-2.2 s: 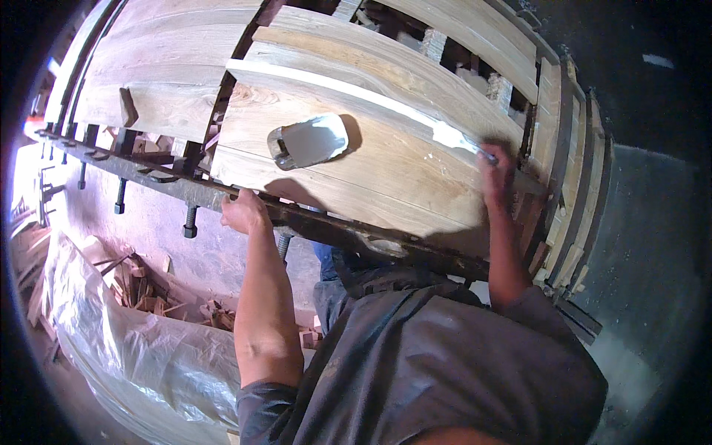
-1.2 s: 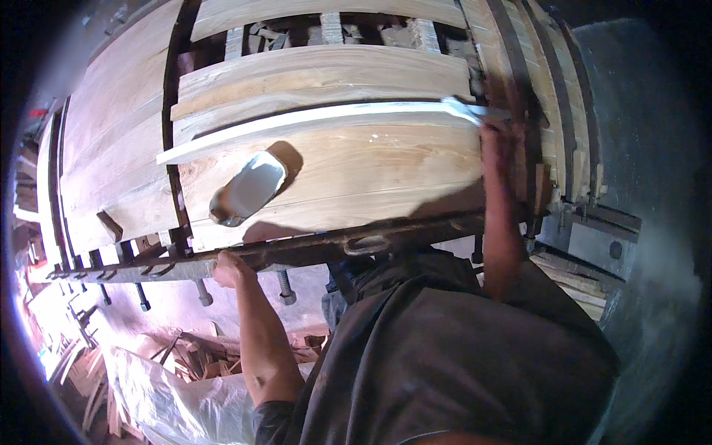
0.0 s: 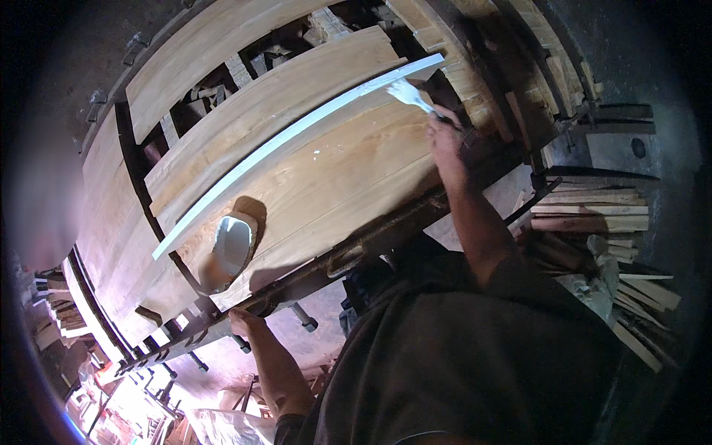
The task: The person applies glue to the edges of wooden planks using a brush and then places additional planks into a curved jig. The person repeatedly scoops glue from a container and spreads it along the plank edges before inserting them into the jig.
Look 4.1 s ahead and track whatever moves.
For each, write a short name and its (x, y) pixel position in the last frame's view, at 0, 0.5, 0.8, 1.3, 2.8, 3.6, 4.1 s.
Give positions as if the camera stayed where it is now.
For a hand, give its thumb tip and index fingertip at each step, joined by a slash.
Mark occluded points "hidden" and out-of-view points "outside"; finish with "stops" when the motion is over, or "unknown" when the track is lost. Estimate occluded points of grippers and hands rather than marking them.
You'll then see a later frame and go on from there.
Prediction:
glue brush: (414, 98) (360, 97) (427, 97) (467, 62) (231, 172) (173, 241) (242, 229)
left hand: (241, 309)/(243, 311) (238, 310)/(239, 311) (240, 309)/(239, 312) (241, 303)/(240, 309) (247, 304)/(246, 309) (250, 302)/(248, 309) (222, 311)/(214, 319)
right hand: (431, 114)/(434, 108) (392, 105)/(391, 117) (448, 106)/(446, 119) (481, 64)/(481, 69) (225, 173)/(237, 163) (174, 239)/(175, 231) (350, 183)/(341, 176)

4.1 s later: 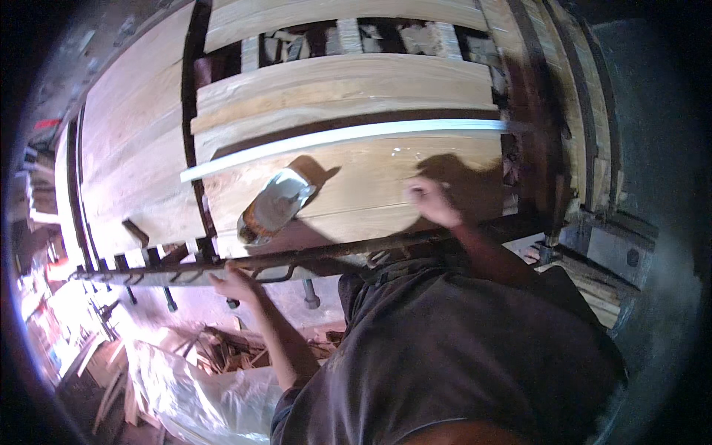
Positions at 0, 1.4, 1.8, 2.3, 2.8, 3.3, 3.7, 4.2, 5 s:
long pale wooden plank: (350, 135) (358, 58) (339, 55) (325, 54) (323, 51) (333, 39) stops
long pale wooden plank: (345, 66) (345, 66) (345, 66) (345, 66) (345, 66) (345, 66) (333, 96) (329, 92) (368, 132)
left hand: (225, 265)/(210, 270) (194, 90)/(183, 89) (226, 85)/(211, 84) (215, 87)/(196, 82) (214, 93)/(190, 89) (211, 95)/(190, 88) (198, 108)/(194, 99) (176, 108)/(182, 107) (203, 264)/(197, 259)
right hand: (411, 191)/(405, 181) (473, 49)/(487, 46) (484, 69)/(496, 64) (485, 68)/(493, 64) (489, 68)/(496, 66) (490, 60)/(498, 60) (495, 72)/(501, 71) (521, 86)/(518, 84) (550, 107)/(535, 96)

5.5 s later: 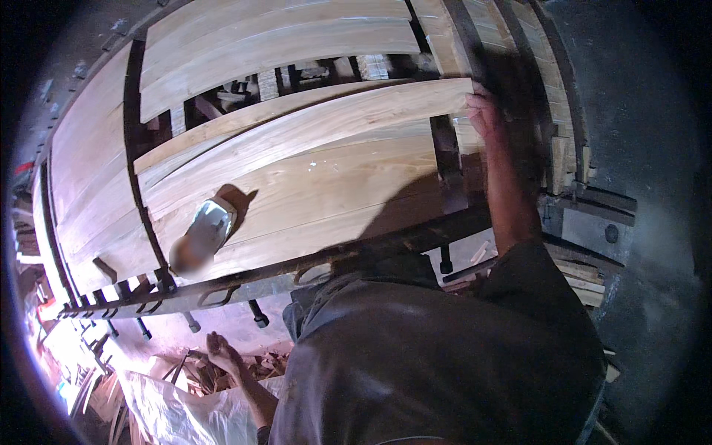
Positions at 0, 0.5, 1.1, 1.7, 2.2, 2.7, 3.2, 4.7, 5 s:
glue brush: (220, 218) (220, 218) (220, 218) (220, 218) (220, 218) (220, 218) (220, 218) (230, 206) (231, 204)
long pale wooden plank: (306, 128) (291, 129) (273, 154) (280, 161) (262, 163) (274, 146) (267, 149) (263, 136) (263, 136)
left hand: (220, 338)/(211, 333) (262, 276)/(249, 267) (257, 177)/(254, 156) (223, 209)/(211, 164) (248, 184)/(240, 161) (271, 174)/(266, 161) (196, 414)/(201, 404) (189, 252)/(165, 243) (174, 240)/(168, 234)
right hand: (470, 93)/(463, 78) (478, 92)/(475, 74) (499, 138)/(505, 108) (459, 167)/(481, 119) (396, 177)/(384, 142) (335, 140)/(321, 131) (290, 170)/(269, 156) (236, 190)/(240, 197) (236, 191)/(238, 195)

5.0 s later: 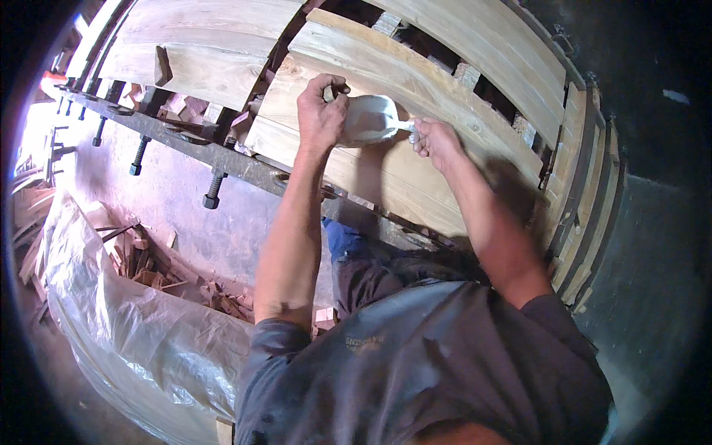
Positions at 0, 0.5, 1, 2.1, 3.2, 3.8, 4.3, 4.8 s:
glue brush: (398, 126) (373, 79) (345, 36) (431, 100) (514, 162) (530, 178) (542, 192) (549, 203)
cut plastic glue jug: (363, 119) (317, 83) (291, 89) (291, 106) stops
left hand: (341, 96)/(342, 84) (289, 57)/(293, 44) (264, 71)/(267, 57) (284, 166)/(254, 162) (274, 169)/(256, 166) (265, 166)/(250, 168) (257, 164)/(249, 171) (262, 161)/(252, 170)
right hand: (417, 122)/(411, 125) (414, 85)/(402, 84) (386, 44)/(376, 42) (451, 107)/(447, 102) (516, 166)/(514, 160) (534, 185)/(532, 178) (545, 200)/(545, 192) (553, 213)/(554, 204)

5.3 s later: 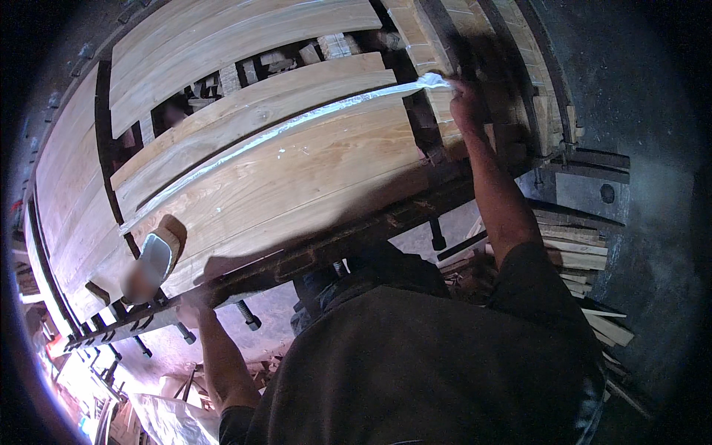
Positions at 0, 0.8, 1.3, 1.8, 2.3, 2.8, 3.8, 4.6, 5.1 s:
glue brush: (438, 81) (304, 118) (209, 160) (140, 205) (113, 232) (158, 201) (126, 219) (114, 229) (188, 172)
left hand: (190, 293)/(190, 303) (183, 305)/(184, 298) (180, 293)/(187, 299) stops
right hand: (458, 93)/(448, 82) (327, 119)/(313, 110) (227, 153)/(213, 151) (150, 196)/(140, 196) (120, 223)/(112, 225) (178, 192)/(166, 190) (134, 206)/(125, 204) (120, 213)/(114, 218) (209, 156)/(197, 162)

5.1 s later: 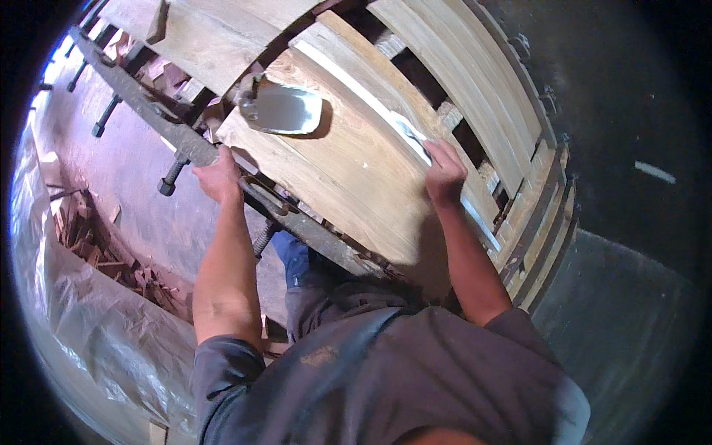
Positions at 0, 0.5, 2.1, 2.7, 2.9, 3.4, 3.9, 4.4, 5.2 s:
glue brush: (411, 131) (417, 142) (424, 153) (442, 191) (480, 242) (461, 203) (500, 251) (490, 237) (423, 145)
left hand: (224, 146)/(204, 164) (220, 148)/(202, 163) (226, 162)/(222, 161) (209, 153)/(204, 158) (215, 159)/(209, 159) (220, 156)/(214, 159) (205, 148)/(197, 153) (213, 156)/(207, 159) (233, 165)/(232, 167)
right hand: (438, 154)/(430, 144) (433, 176)/(439, 164) (432, 169)/(433, 164) (456, 214)/(450, 213) (484, 253)/(476, 254) (460, 225)/(469, 218) (499, 260)/(500, 258) (491, 251)/(492, 246) (436, 165)/(437, 160)

